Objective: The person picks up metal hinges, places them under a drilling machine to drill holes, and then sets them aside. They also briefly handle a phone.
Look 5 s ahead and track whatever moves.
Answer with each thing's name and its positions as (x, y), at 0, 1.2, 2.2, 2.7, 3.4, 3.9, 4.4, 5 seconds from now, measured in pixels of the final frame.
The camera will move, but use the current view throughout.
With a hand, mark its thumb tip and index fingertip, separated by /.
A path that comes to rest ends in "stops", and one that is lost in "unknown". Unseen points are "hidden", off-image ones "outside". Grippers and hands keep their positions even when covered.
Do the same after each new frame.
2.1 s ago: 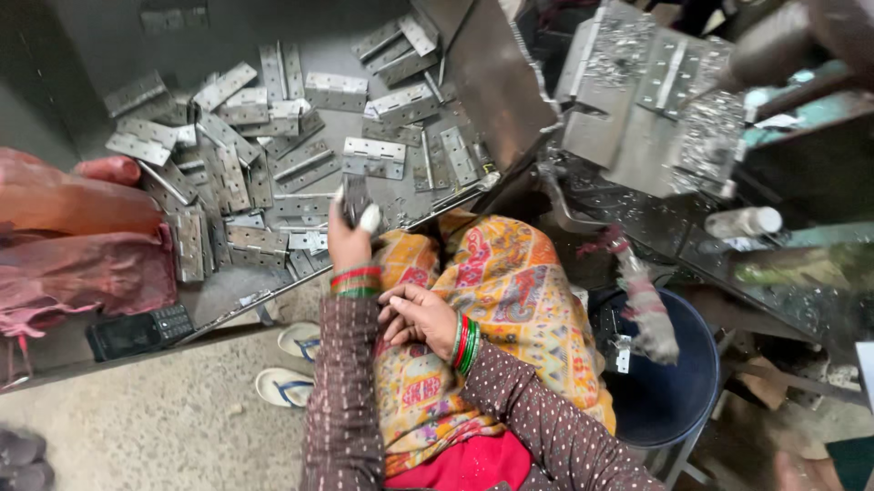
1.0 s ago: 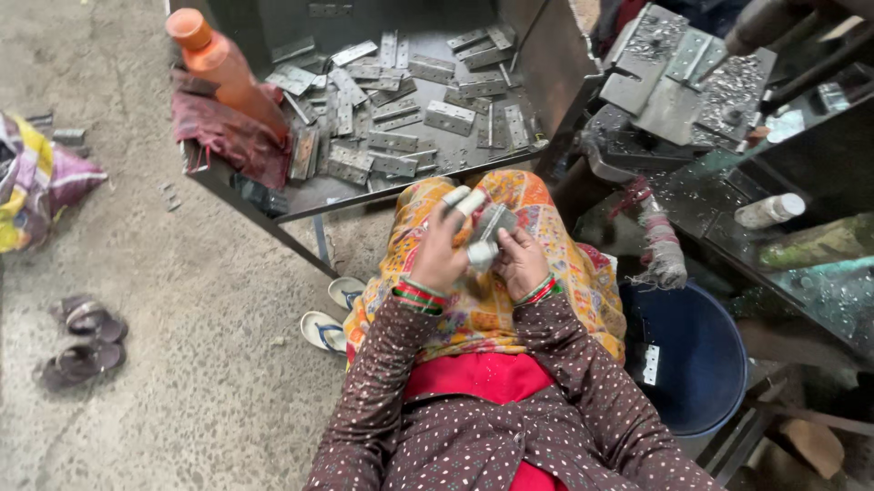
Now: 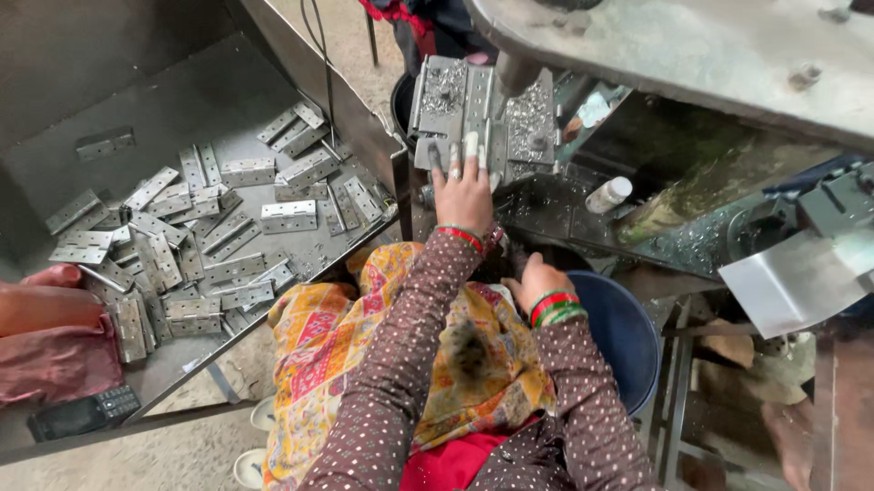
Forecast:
steel butt hinge: (479, 147) (477, 127) (476, 95) (476, 112) (486, 151) (480, 142) (474, 135) (474, 120)
steel butt hinge: (482, 93) (477, 73) hidden hidden hidden hidden hidden hidden
left hand: (482, 184)/(477, 162) (474, 158)/(471, 152) (472, 138)/(473, 136) (470, 159)/(471, 160) (483, 163)/(483, 152) (476, 172)/(471, 170) (475, 169)/(469, 161) (470, 151)/(469, 145)

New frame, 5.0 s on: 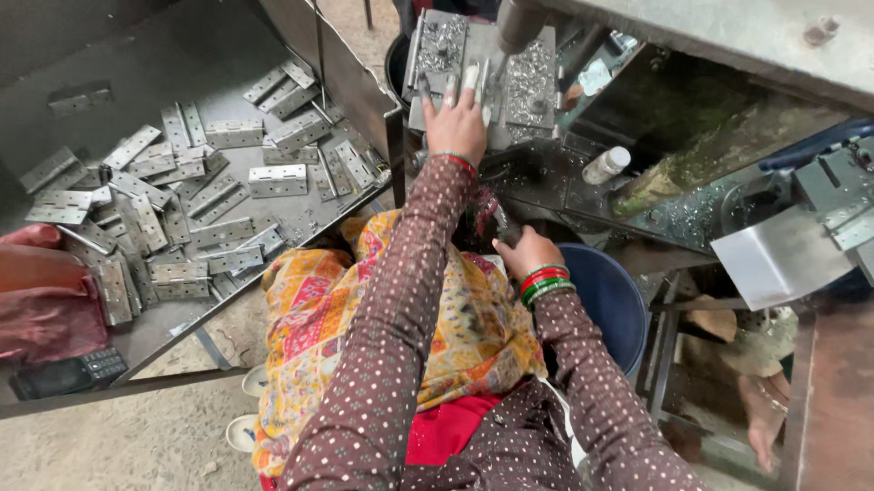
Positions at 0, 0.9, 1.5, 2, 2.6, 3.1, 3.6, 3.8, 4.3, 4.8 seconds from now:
steel butt hinge: (481, 85) (486, 65) (467, 57) stops
thin metal hook rod with loop handle: (320, 41) (320, 41) (320, 41) (320, 41) (349, 32) hidden hidden hidden (275, 179) hidden
cloth-wrapped drill press lever: (505, 229) (503, 242) (501, 236) (451, 255) (340, 298) (340, 298) (340, 298) (340, 298) (340, 298) hidden
left hand: (475, 117)/(474, 112) (475, 115)/(475, 112) (463, 148)/(468, 131) (354, 232)/(338, 216) (341, 216)/(329, 203) (350, 207)/(344, 196) (351, 210)/(344, 199) (351, 204)/(348, 197) (371, 208)/(364, 198) (378, 197)/(372, 184)
right hand: (496, 249)/(523, 246) (493, 253)/(519, 244) (500, 255)/(523, 252) (365, 198)/(355, 163) outside outside (182, 128)/(186, 126) (195, 150)/(191, 142) (306, 189)/(282, 171) (148, 212)/(126, 202)

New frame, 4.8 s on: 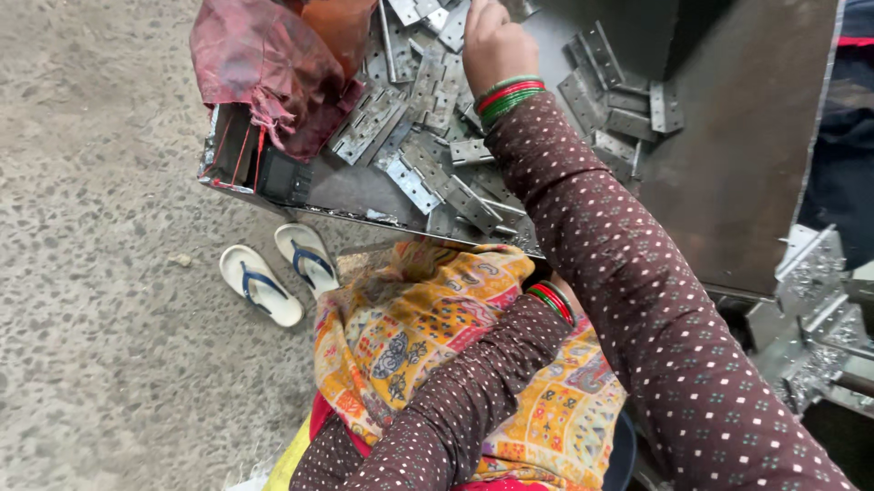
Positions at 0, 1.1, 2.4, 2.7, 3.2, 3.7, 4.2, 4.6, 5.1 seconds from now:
steel butt hinge: hidden hidden hidden hidden hidden hidden (512, 131) (512, 131) (548, 127)
thin metal hook rod with loop handle: hidden (629, 44) (686, 106) (665, 199) (688, 64) (638, 150) (860, 104) (815, 159) (815, 159)
cloth-wrapped drill press lever: (708, 451) (708, 451) (708, 451) (708, 451) (708, 451) (708, 451) (708, 451) (708, 451) (683, 440)
left hand: (620, 266)/(621, 244) (623, 281)/(619, 261) (613, 288)/(609, 263) (613, 288)/(612, 267) (615, 287)/(611, 265) (613, 292)/(611, 276) (604, 288)/(603, 268) (602, 272)/(606, 249) (535, 161)/(551, 151)
right hand: (499, 24)/outside (648, 122)/(668, 73) (681, 181)/(703, 159) (682, 293)/(699, 266) (683, 133)/(702, 113) (668, 250)/(684, 217) (860, 196)/outside (793, 273)/(868, 246) (697, 439)/(700, 436)

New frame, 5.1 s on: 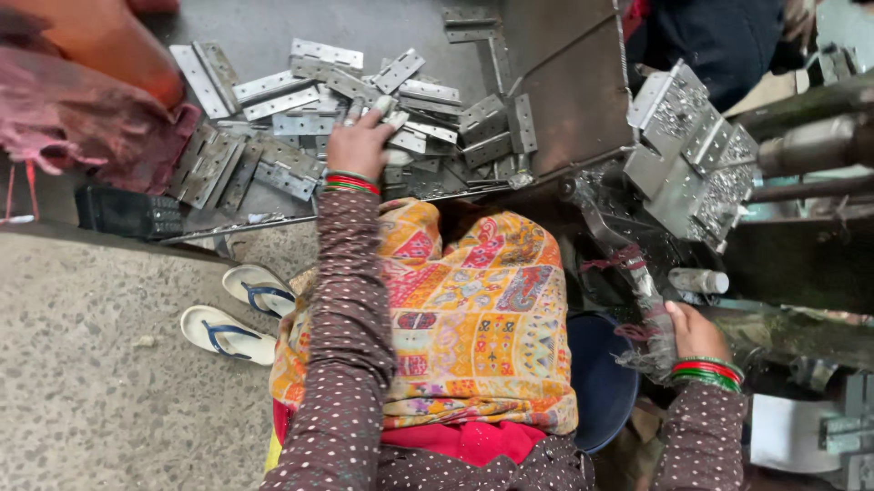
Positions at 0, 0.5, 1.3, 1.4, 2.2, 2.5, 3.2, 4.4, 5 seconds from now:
steel butt hinge: (707, 143) (707, 143) (707, 143) (719, 121) (721, 111) (717, 117) (725, 103) hidden hidden
steel butt hinge: (378, 112) (464, 140) (675, 177) (679, 172) (681, 157) (675, 165) (691, 145) (702, 127) (688, 215)
cloth-wrapped drill press lever: (650, 311) (680, 286) (693, 300) (686, 297) (630, 295) (642, 290) (621, 285) (602, 290) (651, 294)
left hand: (379, 144)/(388, 129) (455, 149)/(447, 122) (663, 199)/(660, 184) (665, 193)/(661, 180) (664, 182)/(662, 168) (656, 191)/(651, 180) (663, 175)/(658, 166) (669, 160)/(659, 156) (665, 227)/(672, 215)
right hand: (670, 304)/(681, 301) (621, 291)/(646, 293) (620, 292)/(645, 297) (614, 293)/(639, 298) (579, 294)/(600, 292) (586, 288)/(605, 290) (571, 287)/(588, 292) (560, 291)/(577, 294) (594, 287)/(610, 297)

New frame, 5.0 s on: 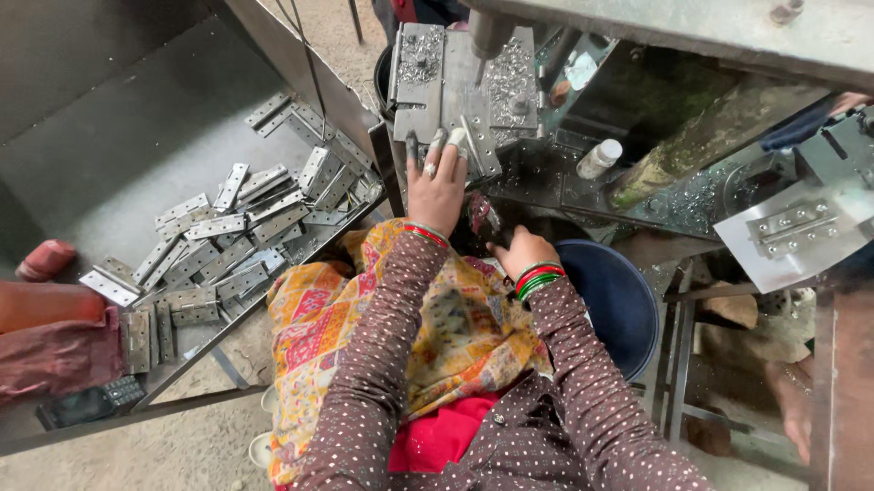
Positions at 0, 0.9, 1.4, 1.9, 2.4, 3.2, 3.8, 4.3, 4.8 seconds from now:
steel butt hinge: (471, 147) (473, 116) (465, 104) (469, 84) (465, 71) stops
steel butt hinge: (265, 183) (265, 183) (265, 183) (265, 183) (265, 183) (265, 183) (269, 186) (275, 174) (433, 127)
cloth-wrapped drill press lever: (494, 229) (498, 226) (493, 247) (494, 242) (495, 245) (501, 239) (507, 229) stops
left hand: (463, 169)/(461, 155) (473, 148)/(464, 132) (461, 129)/(457, 120) (461, 116)/(460, 114) (459, 106)/(458, 107) (428, 178)/(428, 160) (266, 198)/(270, 184) (274, 195)/(269, 172) (446, 158)/(445, 137)

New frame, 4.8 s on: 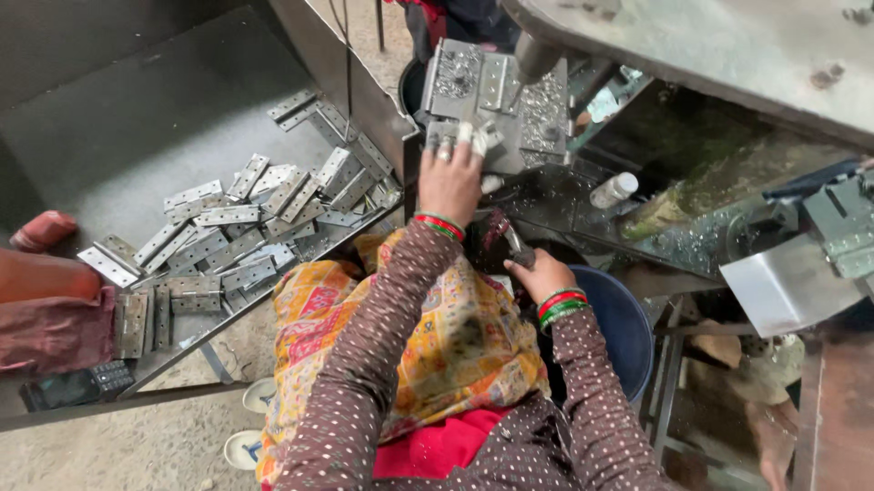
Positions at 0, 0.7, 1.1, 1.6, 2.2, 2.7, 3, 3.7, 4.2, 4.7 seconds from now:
steel butt hinge: (500, 83) (500, 83) (497, 73) (499, 65) (501, 53) hidden hidden hidden hidden hidden
steel butt hinge: (462, 138) (493, 146) (492, 126) (493, 118) (496, 106) (493, 91) (496, 76) (498, 161) (489, 121) (493, 122)
cloth-wrapped drill press lever: (516, 247) (516, 246) (514, 245) (505, 258) (507, 254) (502, 257) (501, 259) (509, 244) stops
left hand: (470, 169)/(472, 148) (487, 190)/(482, 171) (489, 147)/(483, 139) (487, 142)/(484, 133) (487, 131)/(485, 130) (482, 128)/(481, 128) (487, 115)/(486, 116) (482, 180)/(484, 164) (476, 147)/(481, 120) (493, 147)/(485, 139)

